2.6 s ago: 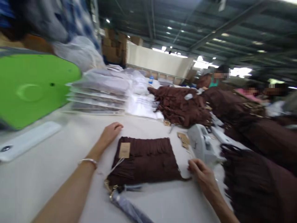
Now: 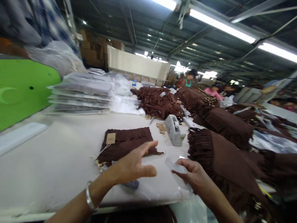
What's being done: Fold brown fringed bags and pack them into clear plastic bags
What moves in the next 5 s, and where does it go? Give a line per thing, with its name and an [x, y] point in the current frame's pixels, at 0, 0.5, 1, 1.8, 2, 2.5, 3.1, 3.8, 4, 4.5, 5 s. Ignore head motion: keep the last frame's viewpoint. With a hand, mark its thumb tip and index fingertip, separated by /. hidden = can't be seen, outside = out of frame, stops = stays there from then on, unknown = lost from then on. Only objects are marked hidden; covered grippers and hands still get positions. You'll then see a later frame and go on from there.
small translucent sheet with logo: [177, 168] [137, 154] [126, 138] [131, 130] [130, 135] [129, 131] stops
left hand: [158, 173]/[158, 144] [131, 145]/[127, 154] [117, 134]/[121, 139] [121, 134]/[123, 131] [132, 154]/[130, 135] [125, 112]/[128, 109] [124, 111]/[124, 111] [127, 120]/[125, 115] [127, 116]/[125, 118] [126, 118]/[126, 120] [130, 118]/[126, 120]
right hand: [171, 169]/[175, 175] [149, 157]/[151, 161] [138, 135]/[140, 138] [143, 133]/[142, 126] [134, 149]/[132, 133] [138, 117]/[136, 115] [139, 112]/[139, 112] [138, 114]/[138, 115] [139, 115]/[139, 116] [136, 119]/[137, 117] [134, 119]/[137, 118]

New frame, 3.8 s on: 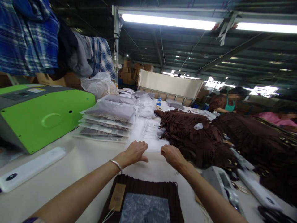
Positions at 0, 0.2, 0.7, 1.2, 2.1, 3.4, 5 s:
clear plastic bag with printed text: [149, 138] [149, 143] [147, 141] [148, 141] [149, 150] [146, 155] [148, 178]
left hand: [146, 159]/[146, 150] [148, 153]/[145, 156] [146, 157]/[146, 159] [151, 160]/[145, 160] [121, 153]/[125, 149] [124, 163]/[121, 173] [102, 210]/[99, 216]
right hand: [162, 153]/[162, 155] [163, 156]/[163, 157] [159, 161]/[160, 158] [155, 160]/[160, 160] [181, 166]/[178, 167] [170, 175]/[175, 182] unknown

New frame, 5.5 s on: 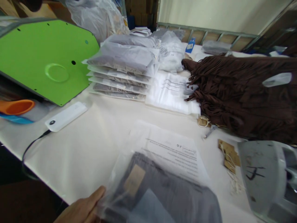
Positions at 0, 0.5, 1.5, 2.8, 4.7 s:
brown fringed bag with tag and strap: [165, 197] [165, 197] [166, 172] [160, 165] [149, 158]
clear plastic bag with printed text: [170, 162] [168, 182] [157, 150] [157, 149] [158, 148]

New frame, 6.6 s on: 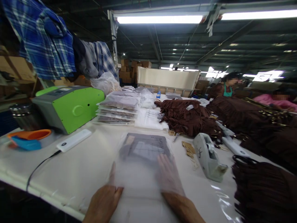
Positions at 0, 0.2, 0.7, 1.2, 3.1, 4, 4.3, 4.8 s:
clear plastic bag with printed text: [145, 164] [145, 166] [146, 166] [146, 166] [145, 169] [147, 169] [145, 172] [145, 169]
left hand: [117, 186]/[115, 198] [106, 201]/[109, 198] [140, 202]/[143, 183] [140, 187]/[145, 188] [103, 196]/[109, 192] [138, 181]/[143, 179] [116, 190]/[120, 184] [104, 195]/[110, 191]
right hand: [163, 182]/[157, 167] [164, 185]/[158, 168] [157, 186]/[153, 171] [150, 164]/[151, 151] [158, 204]/[155, 188] [156, 185]/[149, 181] [172, 192]/[165, 185] unknown

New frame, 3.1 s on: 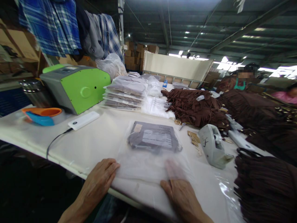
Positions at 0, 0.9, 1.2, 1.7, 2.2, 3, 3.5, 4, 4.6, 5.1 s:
clear plastic bag with printed text: [152, 151] [154, 151] [152, 153] [153, 150] [152, 149] [154, 138] [152, 140] [152, 138] [149, 137] [149, 137]
left hand: [115, 169]/[120, 166] [146, 160]/[150, 159] [125, 165]/[129, 161] [115, 168]/[121, 166] [114, 159]/[118, 161] [123, 133]/[124, 142] [125, 134]/[122, 136] [155, 156]/[158, 142] [151, 155]/[157, 145] [152, 153]/[157, 144]
right hand: [164, 180]/[161, 167] [162, 165]/[155, 161] [177, 172]/[170, 165] unknown

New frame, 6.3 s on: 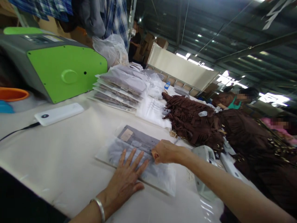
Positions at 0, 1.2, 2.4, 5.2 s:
left hand: [141, 183]/[149, 162] [144, 176]/[140, 160] [142, 175]/[142, 162] [126, 128]/[124, 129]
right hand: [158, 162]/[158, 163] [216, 171]/[216, 178] [163, 169]/[162, 171] [162, 145]/[160, 144]

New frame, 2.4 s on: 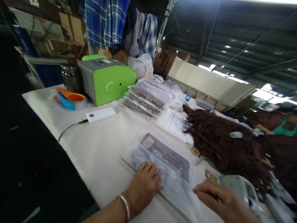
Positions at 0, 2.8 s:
left hand: [162, 188]/[162, 173] [150, 135]/[147, 135]
right hand: [188, 188]/[186, 190] [185, 160]/[182, 159]

